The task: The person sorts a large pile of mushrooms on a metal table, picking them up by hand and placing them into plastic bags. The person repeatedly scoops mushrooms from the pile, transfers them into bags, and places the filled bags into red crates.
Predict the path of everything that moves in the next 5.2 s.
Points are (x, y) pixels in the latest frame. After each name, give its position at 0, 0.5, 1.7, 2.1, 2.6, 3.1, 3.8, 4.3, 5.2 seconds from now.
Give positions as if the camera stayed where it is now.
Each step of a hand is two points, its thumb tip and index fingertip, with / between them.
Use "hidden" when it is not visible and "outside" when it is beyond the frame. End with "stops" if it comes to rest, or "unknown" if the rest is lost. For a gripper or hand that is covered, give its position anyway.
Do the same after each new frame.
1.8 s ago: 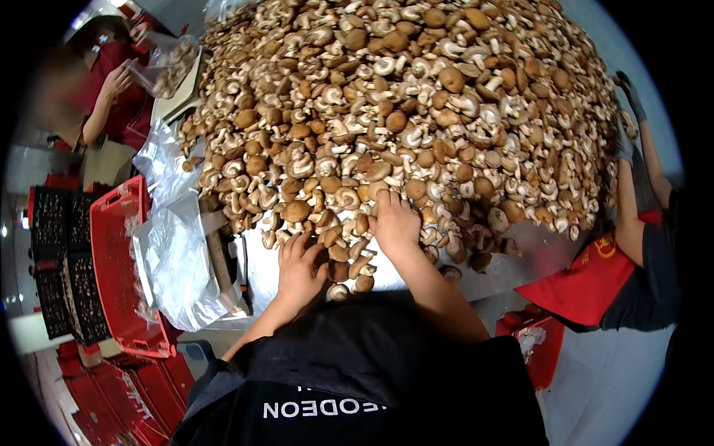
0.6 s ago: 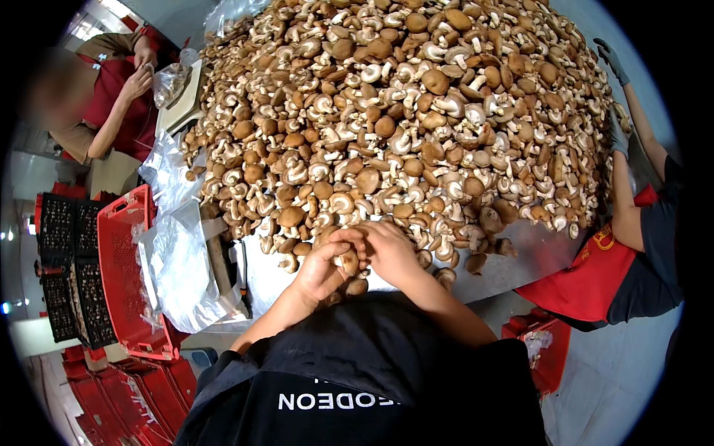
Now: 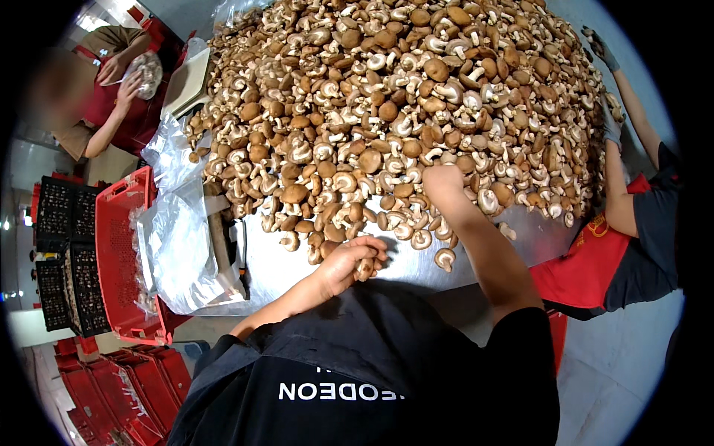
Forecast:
clear plastic bag: hidden hidden hidden hidden hidden (182, 274) (238, 244) (243, 250) (262, 251)
left hand: (373, 252)/(383, 247) (379, 254)/(388, 252) (426, 301)/(436, 279) (403, 293)/(410, 286) (215, 234)/(209, 220) (181, 258)/(180, 258) (233, 289)/(222, 279) (233, 257)/(231, 260) (210, 243)/(215, 245)
right hand: (435, 180)/(434, 183) (426, 177)/(428, 171) (492, 330)/(488, 321) (529, 378)/(535, 376) (410, 272)/(409, 258) (254, 282)/(251, 267) (262, 235)/(266, 233) (280, 266)/(296, 275) (338, 258)/(339, 248)

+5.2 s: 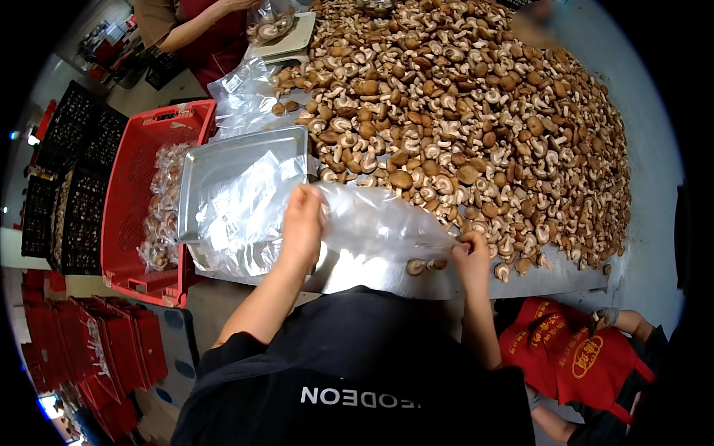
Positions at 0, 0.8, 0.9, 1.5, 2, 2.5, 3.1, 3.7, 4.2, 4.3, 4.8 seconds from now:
clear plastic bag: (379, 223) (372, 277) (406, 294) (413, 255) (405, 182) (418, 189) (404, 202) (390, 231) (387, 224) (383, 213) (287, 81)
left hand: (321, 198)/(325, 203) (325, 223)/(332, 240) (352, 248)/(349, 268) (374, 237)/(376, 241) (388, 140)/(381, 146) (400, 195)/(386, 155) (332, 180)/(340, 180) (317, 233)/(320, 235) (378, 233)/(377, 207) (384, 231)/(381, 208) (256, 73)/(262, 75)
right hand: (445, 246)/(449, 237) (443, 282)/(438, 288) (472, 285)/(465, 287) (460, 263)/(459, 257) (443, 154)/(440, 155) (451, 188)/(447, 177) (481, 209)/(478, 203) (491, 210)/(487, 198) (383, 221)/(380, 213) (375, 216)/(370, 212) (403, 180)/(400, 166)

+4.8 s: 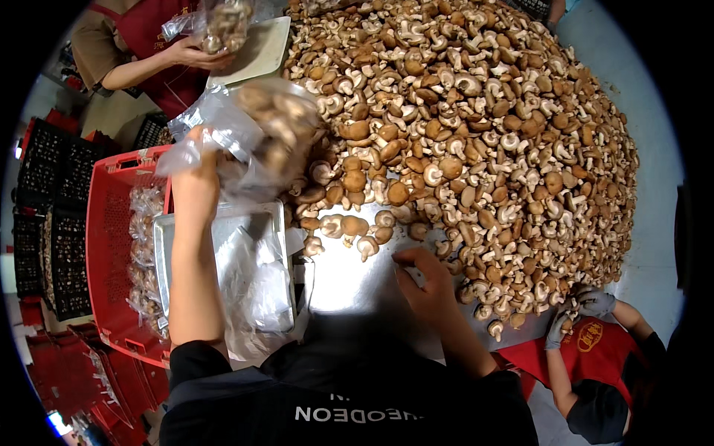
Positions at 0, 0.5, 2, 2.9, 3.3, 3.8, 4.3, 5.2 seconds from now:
clear plastic bag: (259, 134) (215, 144) stops
few brown mushrooms: hidden hidden hidden (426, 239) (433, 282) hidden hidden (432, 359)
left hand: (212, 143)/(223, 137) (320, 106)/(310, 84) (343, 310)/(333, 285) (366, 220)/(363, 215) (373, 276)/(378, 267) (407, 215)/(404, 184) (419, 205)/(424, 189) (410, 278)/(412, 261)
right hand: (403, 275)/(400, 259) (390, 171)/(393, 149) (431, 329)/(437, 314) (428, 235)/(424, 227) (433, 289)/(430, 269) (468, 368)/(463, 362) (465, 354)/(461, 348) (434, 352)/(425, 342)

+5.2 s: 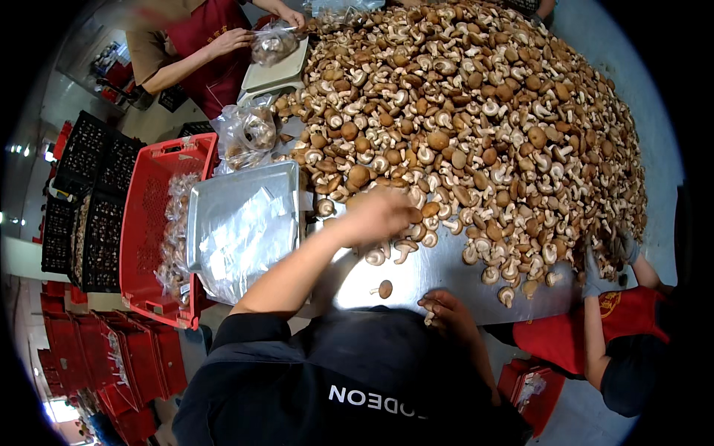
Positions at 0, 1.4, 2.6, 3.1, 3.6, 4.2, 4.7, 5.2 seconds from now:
bunch of shiitake mushrooms: hidden hidden (385, 226) (388, 230) (373, 217) (382, 235) (378, 266) (355, 274)
few brown mushrooms: (433, 317) (441, 293) hidden hidden hidden hidden hidden hidden
left hand: (399, 221)/(402, 209) (374, 151)/(365, 139) (367, 207)/(391, 203) (376, 215)/(400, 214) (348, 192)/(368, 183) (380, 231)/(392, 214) (368, 248)/(392, 248) (343, 256)/(369, 253)
right hand: (434, 307)/(426, 299) (437, 279)/(433, 274) (385, 191)/(377, 172) (389, 136)/(383, 118) (370, 175)/(364, 163) (380, 148)/(379, 129) (400, 255)/(398, 246) (420, 287)/(418, 271)

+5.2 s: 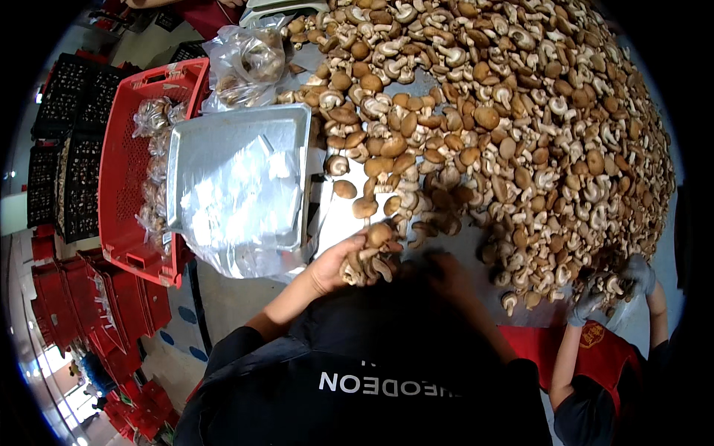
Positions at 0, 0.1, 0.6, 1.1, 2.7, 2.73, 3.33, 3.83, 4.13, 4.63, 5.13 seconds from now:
bunch of shiitake mushrooms: (369, 259) (360, 261) (346, 286) (348, 280) (367, 297) (366, 301) (370, 274) (369, 262) (378, 273) (371, 305) (375, 306)
left hand: (360, 237)/(388, 234) (347, 238)/(378, 233) (338, 258)/(373, 260) (341, 260)/(371, 259) (363, 280)/(392, 278) (364, 287)/(395, 278) (372, 253)/(394, 253) (365, 238)/(391, 245) (373, 245)/(387, 273) (371, 297)/(397, 284) (370, 298)/(390, 289)
right hand: (431, 276)/(432, 258) (433, 272)/(436, 254) (416, 271)/(425, 261) (409, 184)/(407, 176) (397, 253)/(395, 237) (409, 234)/(406, 219) (405, 238)/(399, 225) (419, 171)/(421, 162) (408, 288)/(415, 275) (383, 313)/(412, 286) (410, 291)/(411, 253)

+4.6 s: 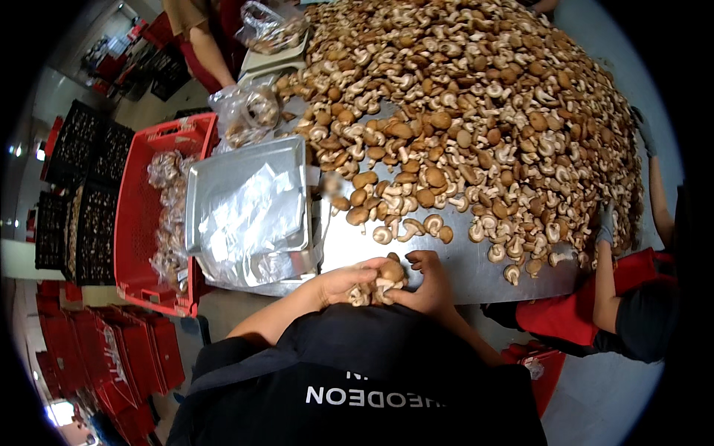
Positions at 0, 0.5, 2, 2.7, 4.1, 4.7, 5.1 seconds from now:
bunch of shiitake mushrooms: (377, 284) (381, 284) (366, 263) (362, 278) (376, 257) stops
brown shiitake mushroom: hidden hidden (408, 266) (393, 271) hidden hidden hidden
left hand: (374, 270)/(397, 265) (374, 273)/(392, 270) (361, 243)/(380, 250) (355, 259)/(377, 260) (374, 244)/(381, 241) (374, 240)/(392, 241) (365, 245)/(383, 245)
right hand: (389, 292)/(409, 260) (409, 265)/(403, 235) (415, 270)/(412, 254) (398, 281)/(401, 262) (425, 180)/(422, 166) (445, 160)/(435, 157) (425, 147)/(424, 140)

